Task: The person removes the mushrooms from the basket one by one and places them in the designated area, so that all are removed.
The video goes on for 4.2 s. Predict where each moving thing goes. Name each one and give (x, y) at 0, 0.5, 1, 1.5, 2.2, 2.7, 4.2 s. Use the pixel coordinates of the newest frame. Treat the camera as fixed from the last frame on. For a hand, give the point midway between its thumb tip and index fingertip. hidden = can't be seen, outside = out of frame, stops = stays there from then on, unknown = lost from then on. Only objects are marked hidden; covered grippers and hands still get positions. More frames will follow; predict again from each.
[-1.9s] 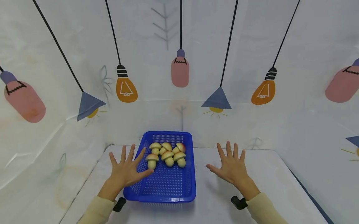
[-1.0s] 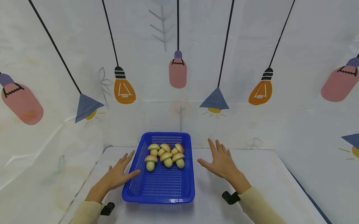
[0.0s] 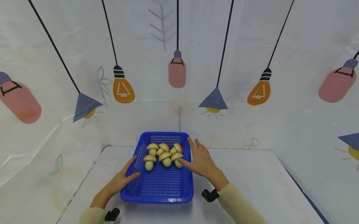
blue plastic basket: (161, 169) (161, 169) (161, 170) (163, 174) (163, 175) (163, 175) (162, 178)
red-capped toy mushroom: (165, 159) (165, 159) (165, 159) (165, 159) (165, 159) (167, 163) (163, 168)
left hand: (136, 166) (135, 168) (135, 173) (135, 176) (138, 167) stops
right hand: (184, 150) (172, 150) (169, 151) (163, 151) (164, 155) (163, 162) (160, 170)

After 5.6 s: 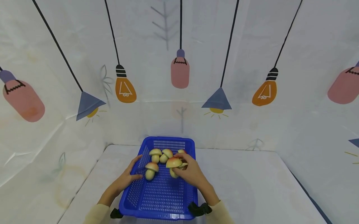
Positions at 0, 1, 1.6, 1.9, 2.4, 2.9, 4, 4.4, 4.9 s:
red-capped toy mushroom: (174, 167) (194, 164) (206, 167) (207, 172) (208, 178) stops
right hand: (173, 166) (195, 162) (206, 166) (208, 171) (209, 177) (209, 177) (210, 176) (210, 176) (212, 164)

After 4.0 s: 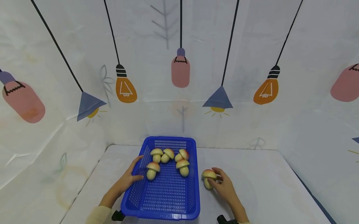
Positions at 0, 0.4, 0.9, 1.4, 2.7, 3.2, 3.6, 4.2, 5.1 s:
red-capped toy mushroom: (183, 168) (183, 168) (183, 168) (183, 168) (183, 168) (183, 168) (182, 171) (175, 180) (172, 180)
right hand: (211, 176) (212, 175) (214, 164) (201, 153) (174, 160) (172, 164) (169, 167) (168, 179) (167, 182)

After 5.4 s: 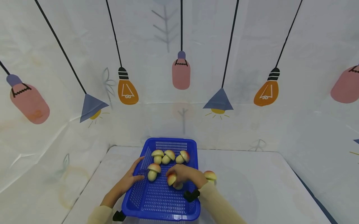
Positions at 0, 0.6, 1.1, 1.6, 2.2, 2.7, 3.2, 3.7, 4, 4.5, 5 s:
red-capped toy mushroom: (174, 180) (171, 179) (170, 176) (175, 176) (189, 172) (203, 172) (211, 174) (216, 176) (220, 176) (224, 177) (226, 181)
right hand: (170, 184) (166, 182) (164, 177) (171, 175) (186, 170) (202, 170) (210, 172) (216, 175) (220, 174) (225, 175) (227, 178)

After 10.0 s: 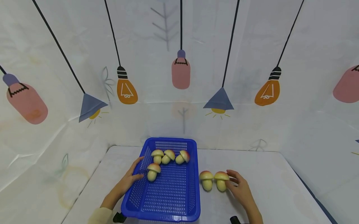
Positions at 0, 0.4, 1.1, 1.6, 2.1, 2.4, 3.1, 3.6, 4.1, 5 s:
right hand: (228, 178) (228, 178) (227, 169) (203, 152) (170, 153) (158, 156) (153, 166) (153, 168) stops

